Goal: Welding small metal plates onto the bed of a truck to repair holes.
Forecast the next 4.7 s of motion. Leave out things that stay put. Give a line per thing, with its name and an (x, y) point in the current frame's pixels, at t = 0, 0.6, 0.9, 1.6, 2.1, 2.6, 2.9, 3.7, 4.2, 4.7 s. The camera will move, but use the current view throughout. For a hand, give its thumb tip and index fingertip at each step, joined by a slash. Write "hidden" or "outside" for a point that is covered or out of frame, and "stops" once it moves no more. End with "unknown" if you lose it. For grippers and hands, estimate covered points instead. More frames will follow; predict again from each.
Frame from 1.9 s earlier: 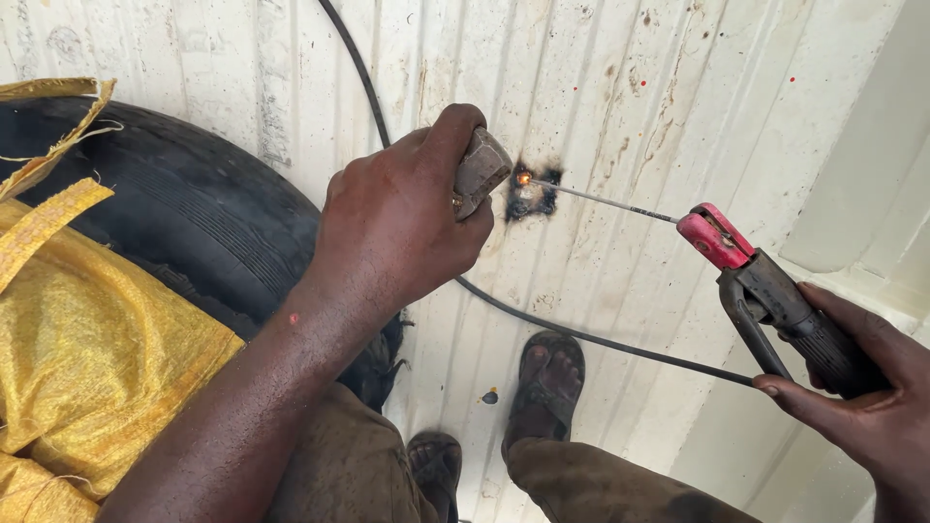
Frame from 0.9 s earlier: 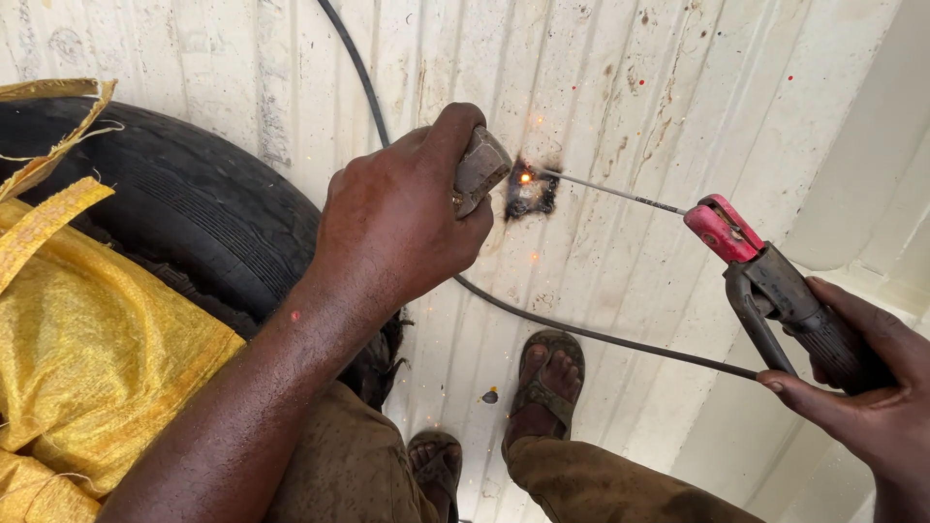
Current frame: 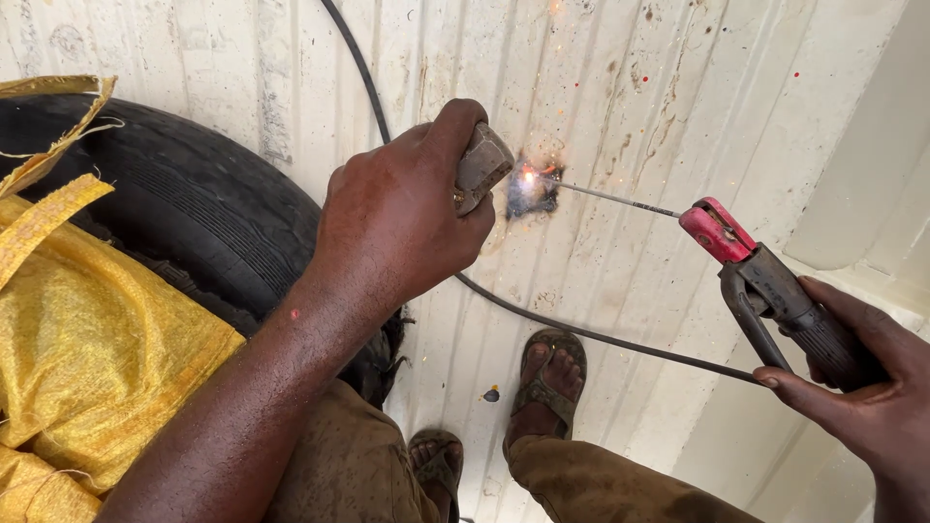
wooden-handled hammer: (482, 164) (479, 183) (471, 246) (462, 337) (417, 318) (555, 289) (461, 309) (471, 295) (488, 263) (500, 231)
red and black electrode holder with welding rod: (770, 288) (685, 264) (750, 194) (726, 196) (707, 166) (687, 267) (673, 282) (686, 293) (713, 292) (717, 288)
left hand: (479, 198)/(475, 119) (478, 214)/(476, 136) (474, 269)/(469, 194) (473, 376)/(450, 279) (430, 355)/(410, 274) (544, 325)/(528, 233) (488, 274)/(459, 232) (483, 320)/(453, 300) (527, 283)/(495, 248) (528, 255)/(493, 222)
right hand: (760, 375)/(814, 287) (685, 322)/(718, 289) (708, 254)/(741, 215) (705, 252)/(740, 234) (684, 233)/(699, 231) (676, 329)/(685, 320) (666, 346)/(675, 332) (673, 354)/(677, 341) (694, 357)/(696, 346) (699, 355)/(701, 344)

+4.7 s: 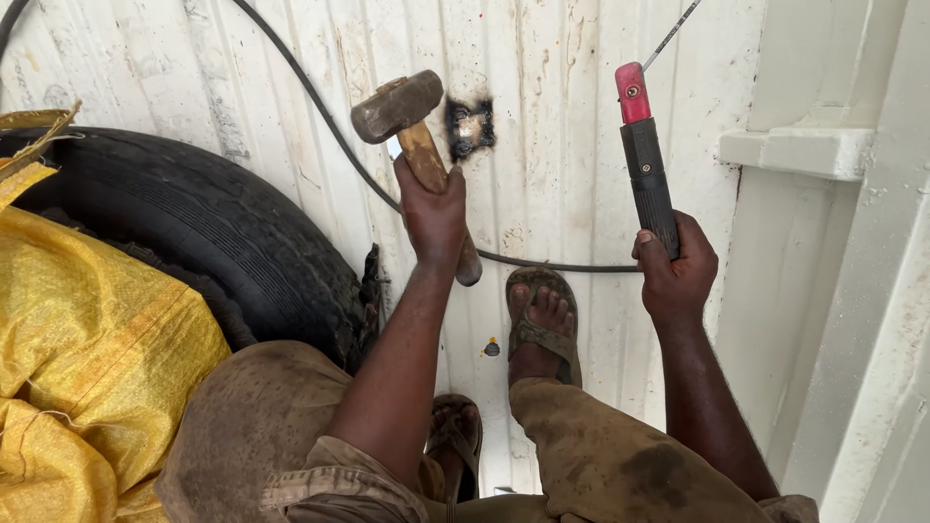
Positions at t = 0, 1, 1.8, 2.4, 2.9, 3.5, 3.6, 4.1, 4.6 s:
wooden-handled hammer: (421, 157) (456, 182) (423, 171) (306, 163) stops
red and black electrode holder with welding rod: (645, 160) (629, 164) (617, 180) (604, 169) (628, 207) (699, 520) outside outside outside
black welding cable: (356, 163) (356, 163) (356, 163) (356, 163) (356, 163) (441, 293) (454, 326) (471, 350) (470, 334)
small square metal plate: (405, 114) (405, 114) (405, 114) (405, 114) (400, 143) (440, 401) (427, 456) outside outside
left hand: (458, 177)/(421, 157) (481, 213)/(449, 190) (454, 179)/(434, 170) (368, 128)/(369, 76) (413, 147)/(404, 135) (437, 417)/(446, 391) (439, 478)/(440, 452) outside/(462, 512) outside
right hand: (646, 232)/(648, 222) (633, 235)/(639, 224) (626, 245)/(632, 231) (615, 231)/(625, 217) (640, 269)/(647, 253) outside outside outside outside

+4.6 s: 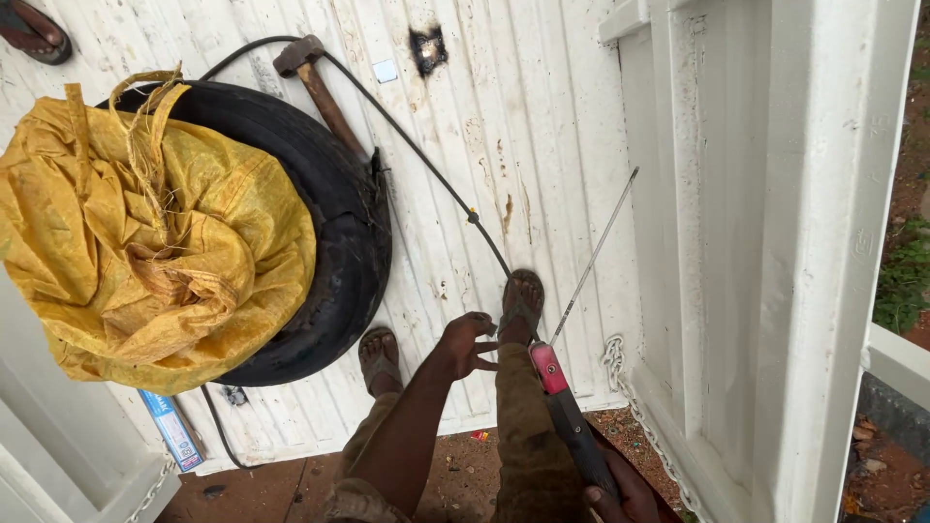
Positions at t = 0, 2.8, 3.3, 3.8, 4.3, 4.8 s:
red and black electrode holder with welding rod: (571, 418) hidden hidden (508, 517) (558, 444) (510, 345)
black welding cable: (436, 174) outside outside (216, 517) (453, 370) (464, 327)
small square metal plate: (490, 330) hidden hidden hidden (406, 369) (460, 228)
left hand: (483, 320)/(487, 316) outside outside outside (391, 369)/(401, 360) (456, 222)/(458, 220)

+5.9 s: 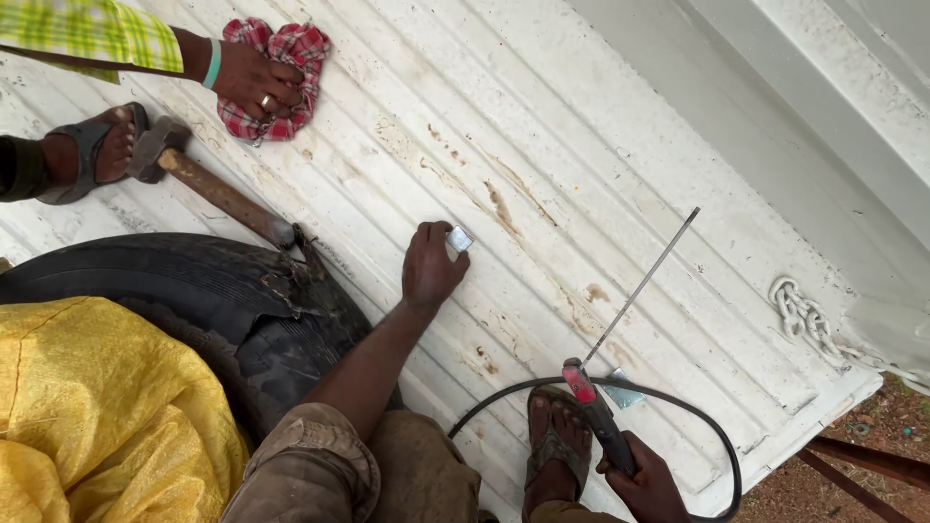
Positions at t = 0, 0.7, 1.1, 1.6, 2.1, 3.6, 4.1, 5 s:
wooden-handled hammer: (211, 185) (211, 185) (211, 185) (211, 185) (216, 194) outside (487, 390) (469, 287)
red and black electrode holder with welding rod: (597, 414) (593, 416) (598, 417) (620, 410) (642, 403) (633, 405) (661, 442) (598, 445)
black welding cable: (530, 382) (530, 385) (530, 388) (542, 389) (554, 389) (568, 388) (593, 382) (631, 386)
left hand: (462, 248)/(448, 226) (462, 253)/(450, 229) (460, 251)/(446, 225) (339, 71)/(323, 75) (227, 171)/(167, 192) outside/(211, 185) (432, 386)/(429, 344) (449, 280)/(444, 259)

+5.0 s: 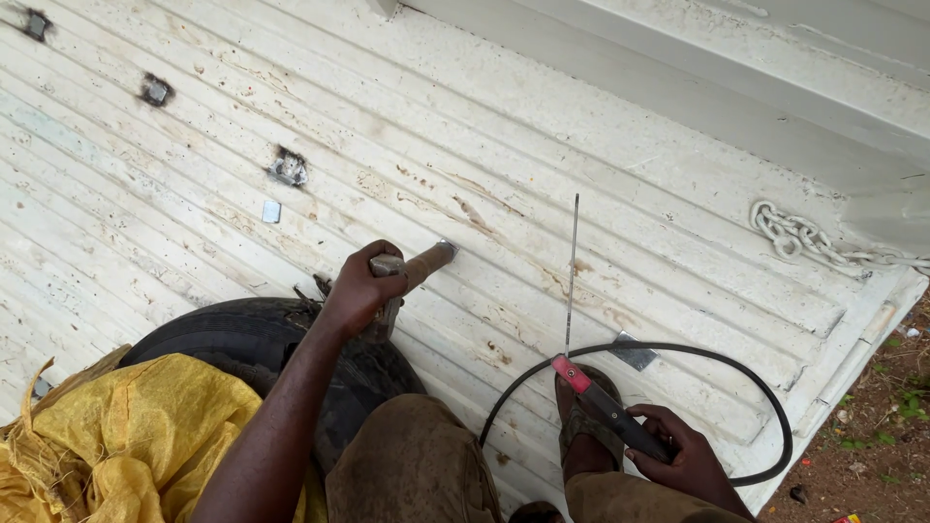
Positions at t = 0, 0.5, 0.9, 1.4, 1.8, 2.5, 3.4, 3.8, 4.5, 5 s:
wooden-handled hammer: (407, 276) (412, 283) (402, 281) (399, 283) (399, 283) (394, 288) (389, 291) stops
red and black electrode holder with welding rod: (606, 407) (599, 331) (535, 333) (533, 339) (535, 337) (529, 341) stops
black welding cable: (625, 344) (549, 360) (501, 374) (499, 375) (500, 377) (495, 379) stops
left hand: (407, 279)/(405, 265) (430, 322)/(424, 295) (415, 321)/(411, 303) (411, 318)/(405, 301) (411, 320)/(407, 302) (406, 320)/(402, 303) stops
right hand: (630, 457)/(629, 412) (596, 381)/(614, 344) (553, 400)/(547, 306) (552, 404)/(541, 311) stops

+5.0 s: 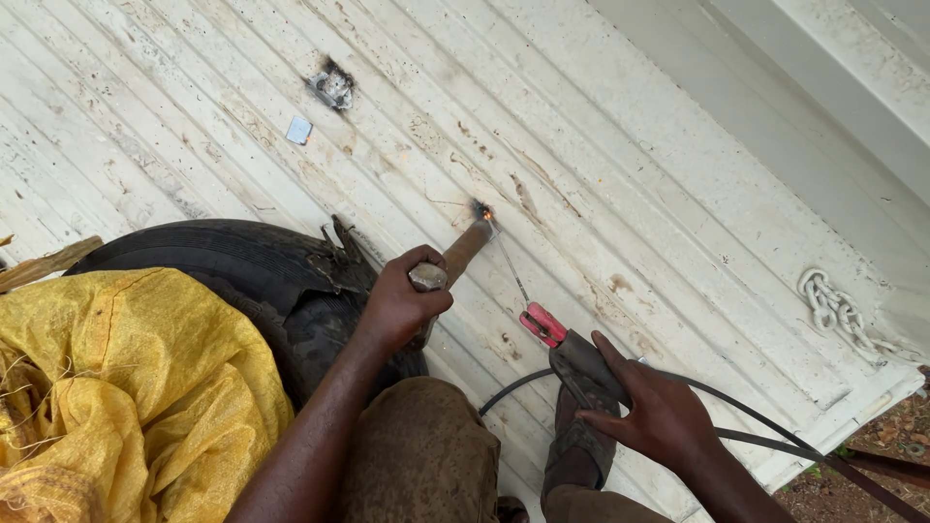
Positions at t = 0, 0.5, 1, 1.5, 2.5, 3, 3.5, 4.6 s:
red and black electrode holder with welding rod: (575, 353) (575, 353) (594, 365) (589, 370) (584, 367) (584, 367) (582, 368) hidden
left hand: (448, 298)/(446, 277) (447, 298)/(444, 278) (448, 296)/(446, 273) (448, 298)/(445, 275) (446, 295)/(445, 276) (446, 295)/(442, 273) (445, 294)/(443, 273) (458, 271)/(455, 257)
right hand: (582, 420)/(594, 326) (579, 420)/(592, 329) (596, 431)/(613, 338) (596, 438)/(608, 349) (595, 435)/(604, 346) stops

